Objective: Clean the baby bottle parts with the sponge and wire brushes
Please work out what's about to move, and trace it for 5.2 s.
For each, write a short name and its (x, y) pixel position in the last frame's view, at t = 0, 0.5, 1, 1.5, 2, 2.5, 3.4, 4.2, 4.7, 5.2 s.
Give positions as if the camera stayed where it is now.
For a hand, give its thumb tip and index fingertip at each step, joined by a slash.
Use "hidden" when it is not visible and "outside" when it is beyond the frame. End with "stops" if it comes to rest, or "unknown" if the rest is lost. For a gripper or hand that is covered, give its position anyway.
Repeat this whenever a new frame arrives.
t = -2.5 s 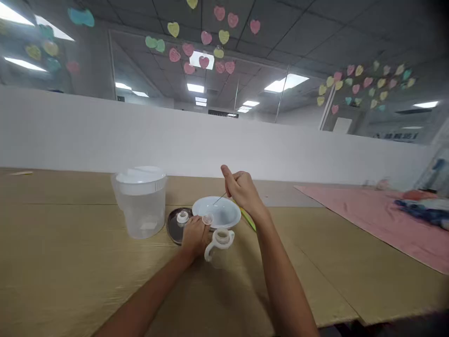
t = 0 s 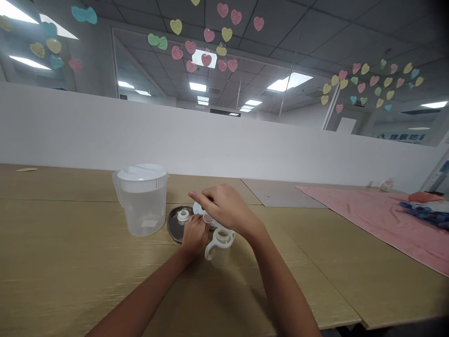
thin wire brush: hidden (178, 263) (195, 247) (213, 231) (232, 214) (237, 212) (221, 217) (217, 214) (215, 214) hidden
right hand: (193, 191)/(212, 213) (186, 320)/(181, 298) (223, 278)/(214, 263) (234, 251)/(219, 243) (247, 205)/(233, 210) (236, 209)/(224, 214) (217, 214)/(209, 222) (212, 213)/(209, 229) stops

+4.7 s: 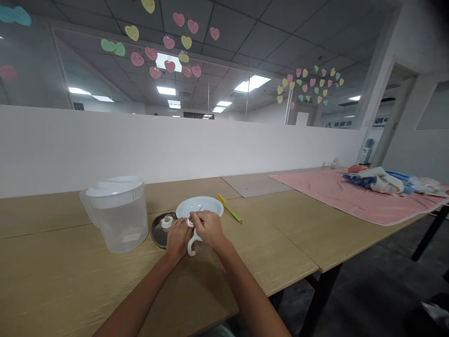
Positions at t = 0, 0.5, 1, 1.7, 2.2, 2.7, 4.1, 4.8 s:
left hand: (192, 224)/(195, 224) (192, 224)/(196, 222) (192, 224)/(195, 225) (192, 224)/(196, 225) (192, 224)/(196, 222) (192, 224)/(197, 222) (191, 221)/(190, 208) (195, 223)/(193, 208)
right hand: (192, 213)/(194, 227) (191, 213)/(194, 227) (197, 213)/(190, 220) (195, 214)/(191, 203) (191, 217)/(187, 207) (190, 219)/(187, 207) (197, 210)/(200, 199) (203, 211)/(204, 200)

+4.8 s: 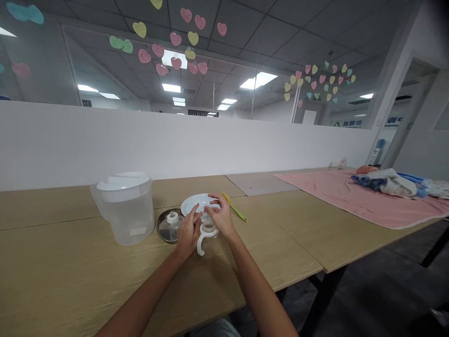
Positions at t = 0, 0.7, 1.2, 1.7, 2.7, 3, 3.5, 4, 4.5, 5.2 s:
left hand: (200, 219)/(198, 204) (202, 220)/(204, 215) (200, 218)/(204, 217) (201, 219)/(205, 220) (200, 219)/(204, 218) (201, 219)/(205, 216) (200, 217)/(203, 216) (201, 216)/(204, 215) (200, 217)/(203, 220) (201, 216)/(204, 216)
right hand: (208, 208)/(209, 197) (204, 212)/(205, 202) (201, 215)/(199, 205) (203, 216)/(198, 205) (203, 215)/(202, 216) (204, 214)/(203, 218) (205, 212)/(206, 216) (213, 203)/(211, 204) (204, 210)/(202, 211) (203, 208)/(200, 208)

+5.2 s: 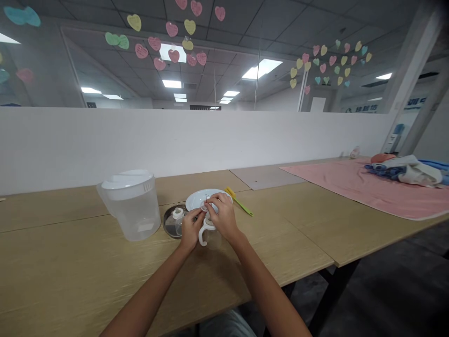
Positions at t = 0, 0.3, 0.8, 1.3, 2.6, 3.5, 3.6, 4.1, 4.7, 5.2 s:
thin wire brush: (206, 201) (207, 201) (209, 201) (210, 200) (210, 194) (211, 194) (211, 193) (211, 194) (212, 192) (217, 190)

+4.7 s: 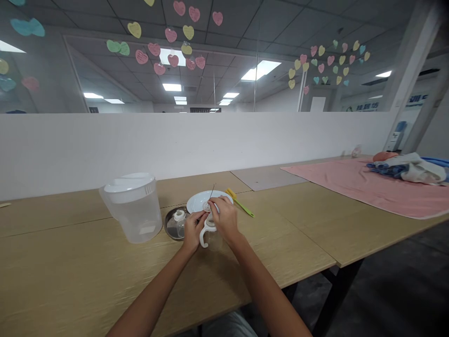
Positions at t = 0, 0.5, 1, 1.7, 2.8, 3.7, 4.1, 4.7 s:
thin wire brush: (212, 194) (217, 192) (223, 191) (223, 212) (221, 212) (223, 190) (237, 190) hidden
right hand: (212, 202)/(207, 203) (215, 201)/(210, 203) (218, 200)/(215, 201) (211, 206)/(211, 206) (213, 213)/(207, 211) (218, 199)/(214, 198) (230, 194)/(229, 193) (231, 195)/(233, 191)

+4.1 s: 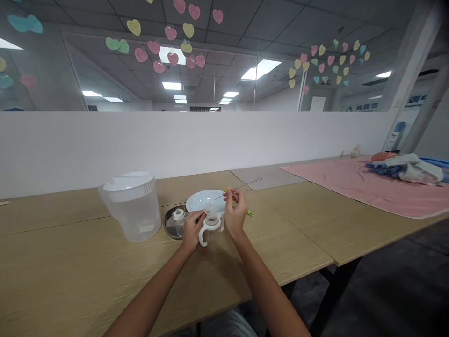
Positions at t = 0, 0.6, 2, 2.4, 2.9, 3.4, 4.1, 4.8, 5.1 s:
clear bottle straw with round connector and weighted ball: (208, 209) (208, 208) (205, 207) (205, 204) (211, 197) (217, 191) (208, 202) (211, 216) (211, 222)
left hand: (206, 214)/(209, 212) (206, 213)/(208, 211) (202, 210)/(205, 207) (196, 210)/(197, 206) (211, 224)/(208, 214) (212, 223)/(206, 215) (210, 224)/(204, 215) (209, 223)/(204, 214) (206, 223)/(203, 216)
right hand: (229, 193)/(228, 193) (230, 195)/(232, 191) (207, 204)/(205, 203) (209, 203)/(206, 203) (212, 209)/(210, 210) (219, 183)/(218, 186) (208, 195)/(206, 198) (217, 197)/(214, 205) (227, 195)/(223, 201)

